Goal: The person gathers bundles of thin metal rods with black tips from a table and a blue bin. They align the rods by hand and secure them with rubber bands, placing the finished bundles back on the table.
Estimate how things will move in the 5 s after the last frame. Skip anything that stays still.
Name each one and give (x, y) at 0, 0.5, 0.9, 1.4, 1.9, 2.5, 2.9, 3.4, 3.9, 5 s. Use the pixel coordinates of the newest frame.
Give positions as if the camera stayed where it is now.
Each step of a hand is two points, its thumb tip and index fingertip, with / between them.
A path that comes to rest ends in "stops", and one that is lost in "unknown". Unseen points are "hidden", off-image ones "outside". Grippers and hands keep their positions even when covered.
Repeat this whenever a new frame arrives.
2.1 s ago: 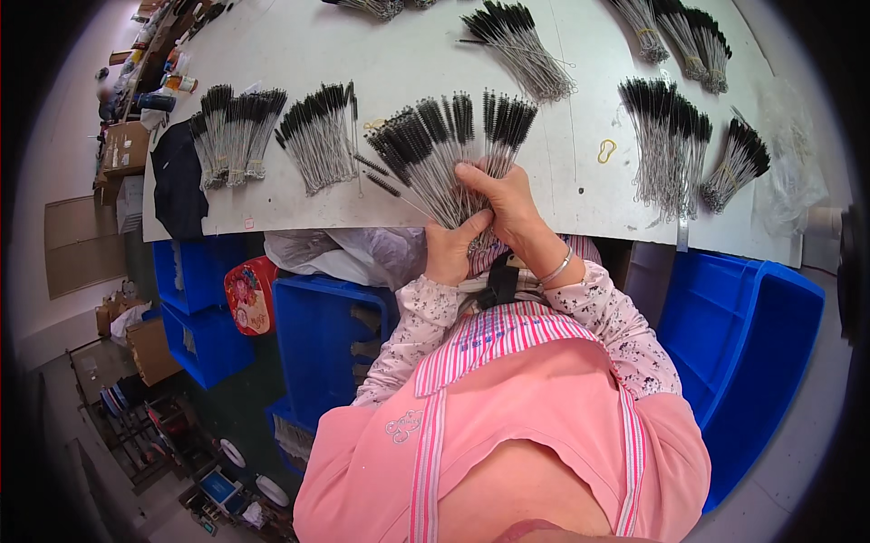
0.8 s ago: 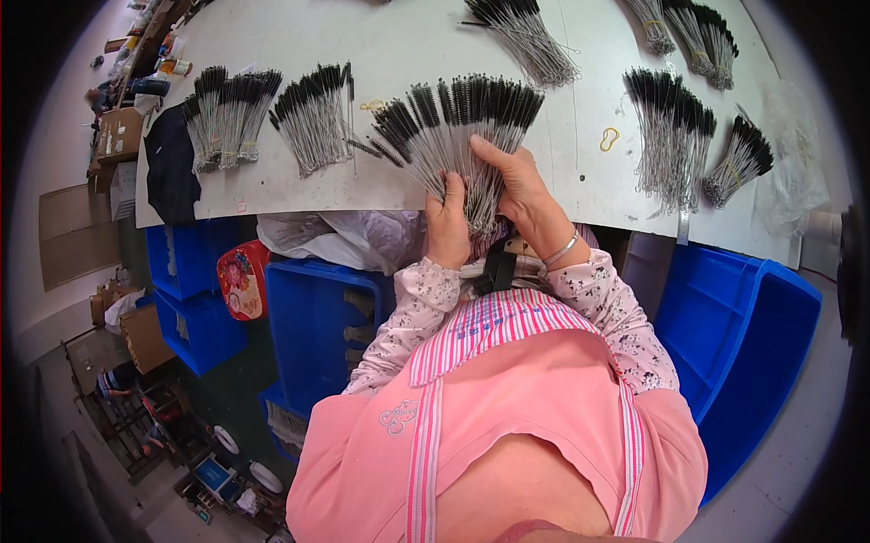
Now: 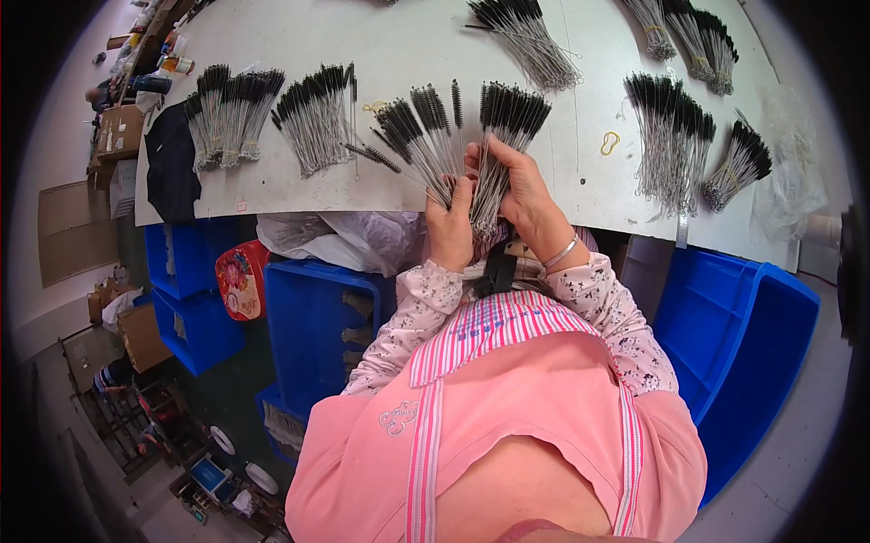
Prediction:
left hand: (464, 181)/(465, 173) (463, 178)/(465, 169) (461, 179)/(467, 177) (451, 181)/(466, 177) (453, 185)/(461, 182) (451, 186)/(453, 180) (449, 186)/(455, 183) (441, 183)/(461, 177) (447, 187)/(453, 165) (474, 188)/(480, 179)
right hand: (491, 135)/(480, 143) (476, 147)/(476, 149) stops

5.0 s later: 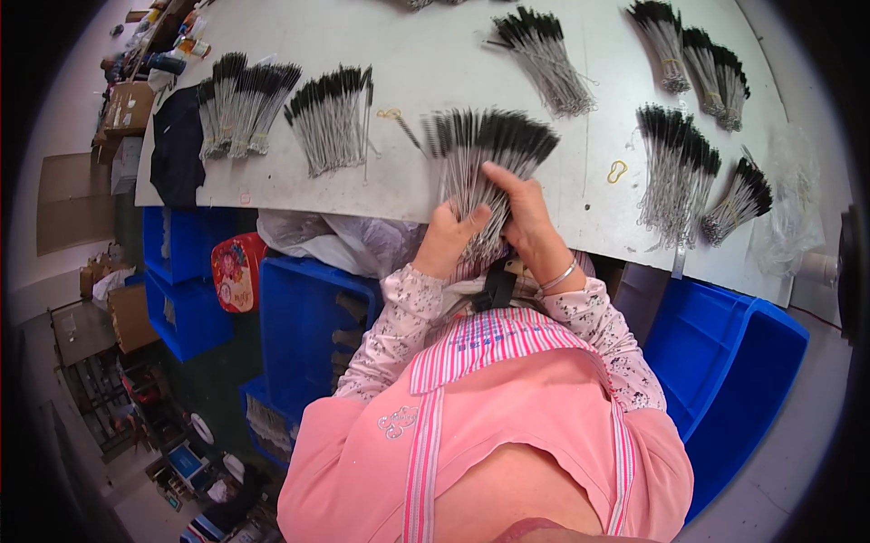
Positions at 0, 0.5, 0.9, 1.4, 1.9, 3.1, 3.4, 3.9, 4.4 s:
bundle of black-tipped metal rods: (483, 174) (499, 170) (523, 166) (484, 201) (426, 159) (536, 190) (529, 178) (506, 197) (448, 131)
left hand: (481, 205)/(487, 195) (514, 236)/(520, 212) (486, 212)/(469, 168) (535, 248)/(543, 221) (448, 136)/(416, 129) (559, 207)/(555, 190) (547, 192)/(544, 156) (547, 227)/(534, 211) (481, 114)/(441, 82)
right hand: (489, 165)/(481, 165) (478, 184)/(479, 172) (521, 160)/(508, 148) (499, 195)/(483, 181) (543, 79)/(571, 49) (531, 199)/(526, 192) (540, 210)/(515, 169) (505, 173)/(496, 194) (443, 51)/(464, 73)

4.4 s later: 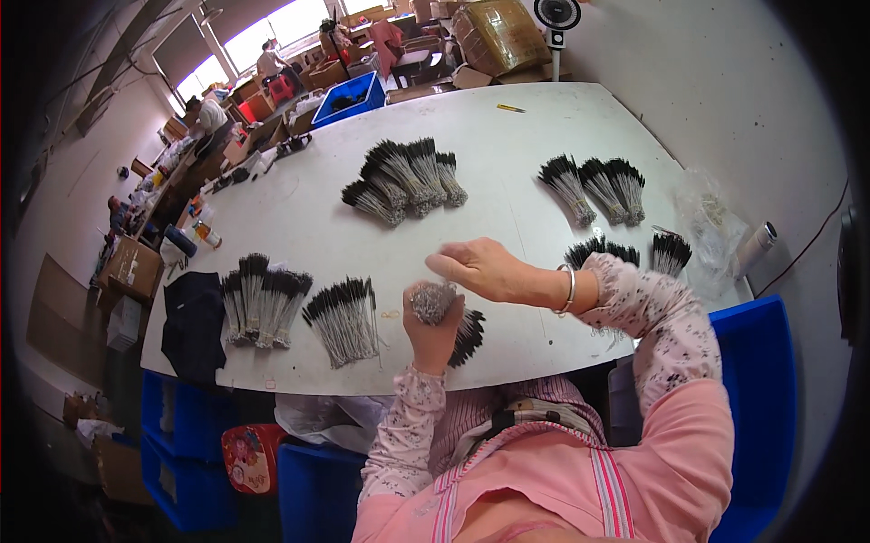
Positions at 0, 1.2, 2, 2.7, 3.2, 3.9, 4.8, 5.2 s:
bundle of black-tipped metal rods: (443, 315) (460, 344) (466, 334) (455, 308) (443, 328) (463, 314) (480, 332) (480, 312)
left hand: (462, 299)/(433, 282) (490, 330)/(485, 299) (484, 339)/(488, 317) (465, 297)/(458, 290) (416, 304)/(420, 306) (477, 307)/(470, 304) (502, 326)/(488, 292) (500, 317)/(495, 307)
right hand: (435, 262)/(447, 274) (456, 350)/(444, 329) (445, 330)/(453, 326) (574, 307)/(574, 304) (574, 301)/(576, 299) (496, 283)/(483, 257) (449, 309)/(455, 303) (502, 253)/(496, 237)

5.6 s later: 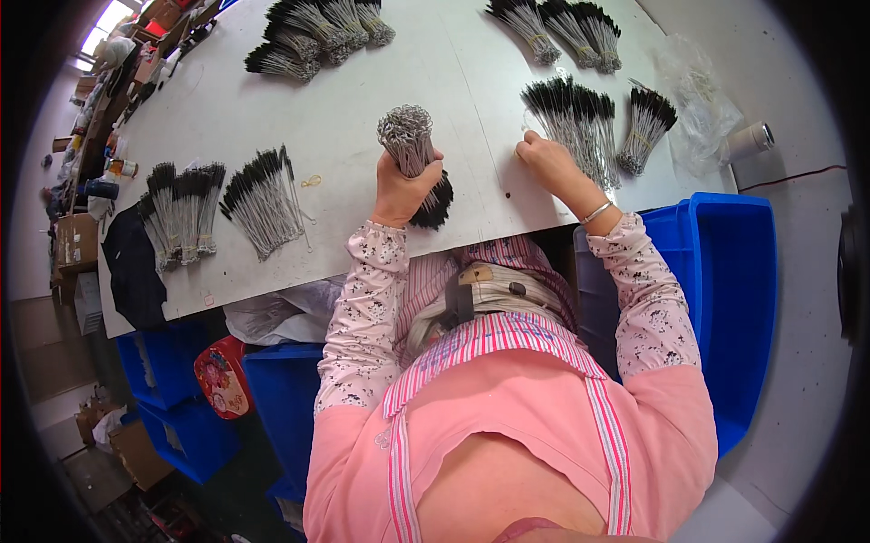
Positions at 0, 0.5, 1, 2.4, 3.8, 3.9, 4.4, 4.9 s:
bundle of black-tipped metal rods: (415, 160) (390, 183) (400, 208) (414, 274) (379, 250) (389, 249) (413, 249) (382, 216)
yellow rubber band: (522, 149) (513, 150) (423, 158) hidden (434, 184) (429, 180) (430, 180) (393, 205)
left hand: (438, 165)/(433, 156) (400, 177)/(404, 130) (405, 209)/(423, 155) (398, 277)/(439, 249) (375, 234)/(395, 186) (389, 241)/(412, 187) (440, 261)/(435, 225) (395, 224)/(380, 197)
right hand: (526, 154)/(529, 154) (512, 150)/(514, 148) (428, 146)/(430, 145) (422, 208)/(426, 204) (447, 183)/(415, 153) (433, 193)/(416, 155) (419, 247)/(401, 158) (415, 166)/(412, 149)

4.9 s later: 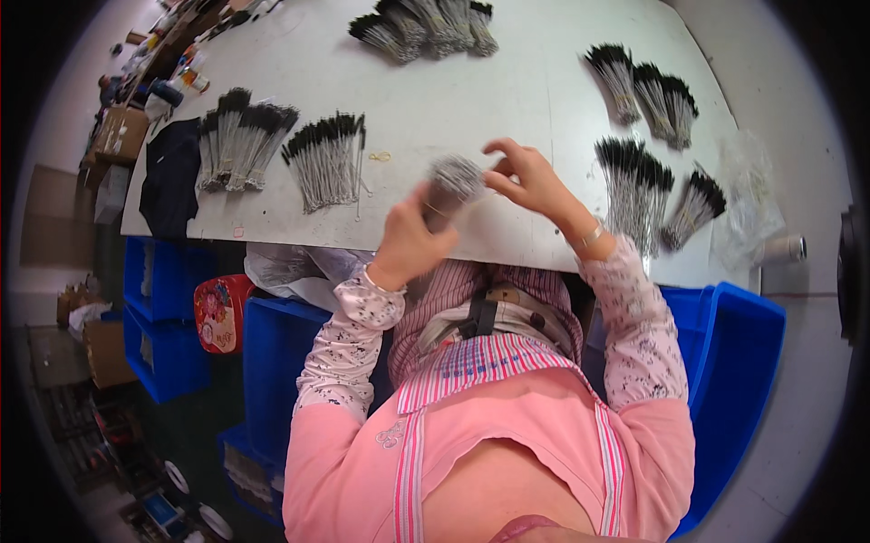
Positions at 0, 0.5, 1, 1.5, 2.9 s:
bundle of black-tipped metal rods: (442, 210) (462, 207) (461, 223) (431, 187) (423, 196)
yellow rubber band: (455, 204) (476, 167) (492, 189) (439, 178) hidden
left hand: (451, 222)/(445, 193) (477, 200)/(468, 184) (476, 234)/(470, 207) (449, 189)/(425, 164) (464, 228)/(478, 184)
right hand: (484, 176)/(486, 160) (497, 149)/(493, 121) (476, 192)/(483, 172) (482, 165)/(472, 171) (475, 231)/(482, 209)

